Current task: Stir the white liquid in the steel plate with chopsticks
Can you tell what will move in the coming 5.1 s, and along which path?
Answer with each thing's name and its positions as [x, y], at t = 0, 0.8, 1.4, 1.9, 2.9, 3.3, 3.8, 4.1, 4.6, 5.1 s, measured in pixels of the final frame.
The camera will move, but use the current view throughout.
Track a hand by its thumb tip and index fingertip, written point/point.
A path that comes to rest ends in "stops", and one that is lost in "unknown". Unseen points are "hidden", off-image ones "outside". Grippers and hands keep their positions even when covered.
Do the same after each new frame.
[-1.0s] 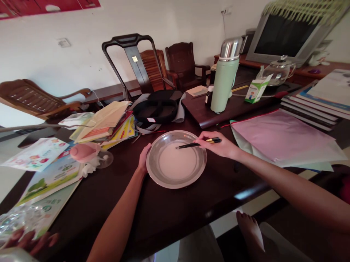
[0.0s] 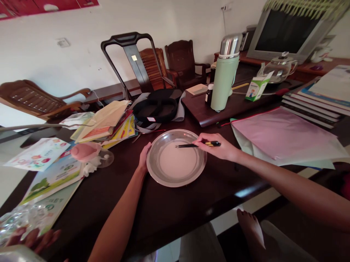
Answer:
black chopsticks with gold bands: [197, 145] [193, 146] [198, 154] [210, 142] [213, 151] [189, 154] [214, 152] [193, 161] [210, 147] [190, 151]
right hand: [196, 144]/[197, 147] [192, 145]/[193, 149] [196, 153]/[196, 157] [207, 139]/[210, 145] [209, 149]/[213, 153] [188, 153]/[188, 156] [210, 151]/[215, 155] [191, 162]/[191, 164] [204, 147]/[210, 151] [188, 153]/[189, 155]

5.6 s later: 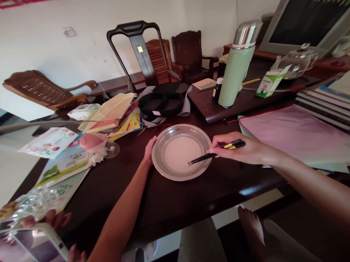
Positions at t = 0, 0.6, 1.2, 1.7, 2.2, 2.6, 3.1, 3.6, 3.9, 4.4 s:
black chopsticks with gold bands: [215, 154] [219, 144] [202, 144] [211, 157] [212, 143] [211, 158] [213, 144] [200, 157] [209, 143] [217, 158]
right hand: [210, 151]/[215, 156] [214, 144]/[218, 149] [200, 145]/[200, 147] [208, 156]/[208, 160] [208, 143]/[211, 147] [207, 158]/[207, 161] [209, 145]/[210, 148] [200, 158]/[198, 160] [206, 145]/[206, 148] [213, 161]/[213, 163]

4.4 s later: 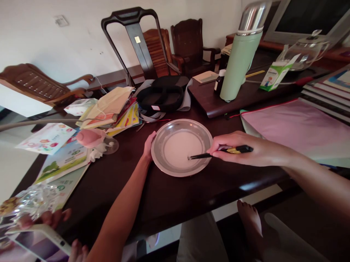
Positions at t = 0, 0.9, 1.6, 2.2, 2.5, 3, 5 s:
black chopsticks with gold bands: [219, 154] [217, 155] [225, 148] [205, 146] [225, 150] [200, 147] [222, 139]
right hand: [214, 157]/[214, 159] [215, 157]/[214, 159] [221, 150]/[223, 153] [203, 149]/[201, 150] [220, 153]/[222, 155] [200, 152]/[197, 152] [220, 141]/[221, 143]

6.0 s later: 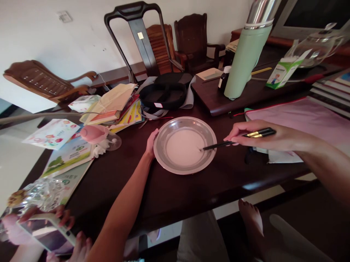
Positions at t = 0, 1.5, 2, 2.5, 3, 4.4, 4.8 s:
black chopsticks with gold bands: [235, 141] [210, 137] [222, 151] [223, 134] [205, 150] [226, 137] [205, 149]
right hand: [230, 142]/[231, 145] [208, 139]/[207, 140] [219, 152]/[219, 155] [219, 135]/[221, 137] [205, 151]/[203, 152] [222, 138]/[224, 141] [205, 149]/[203, 150]

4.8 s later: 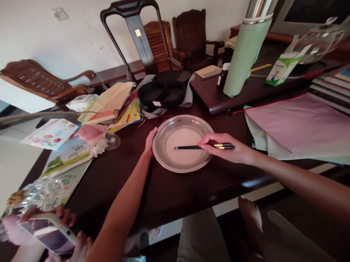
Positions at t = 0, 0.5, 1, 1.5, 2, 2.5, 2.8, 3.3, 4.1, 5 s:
black chopsticks with gold bands: [204, 147] [225, 135] [199, 144] [228, 135] [202, 139] [231, 142] [202, 146] [228, 134] [221, 133] [226, 135]
right hand: [204, 148]/[202, 149] [221, 135]/[223, 139] [199, 145]/[197, 146] [222, 135]/[225, 139] [202, 140]/[201, 142] [225, 139]/[229, 145] [201, 146]/[199, 149] [222, 133]/[227, 138] [216, 133]/[219, 136] [222, 135]/[224, 139]

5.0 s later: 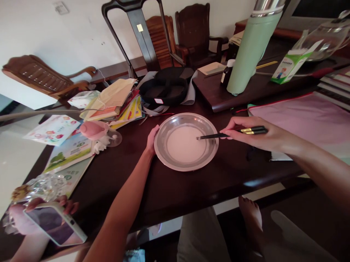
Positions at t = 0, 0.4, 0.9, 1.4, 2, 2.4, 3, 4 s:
black chopsticks with gold bands: [230, 134] [211, 147] [231, 134] [204, 143] [227, 148] [209, 137] [215, 146] [206, 141]
right hand: [226, 134]/[228, 138] [209, 147]/[207, 148] [227, 134]/[229, 138] [204, 144]/[202, 146] [222, 148]/[223, 151] [207, 137]/[207, 140] [212, 147]/[210, 149] [206, 141]/[204, 144]

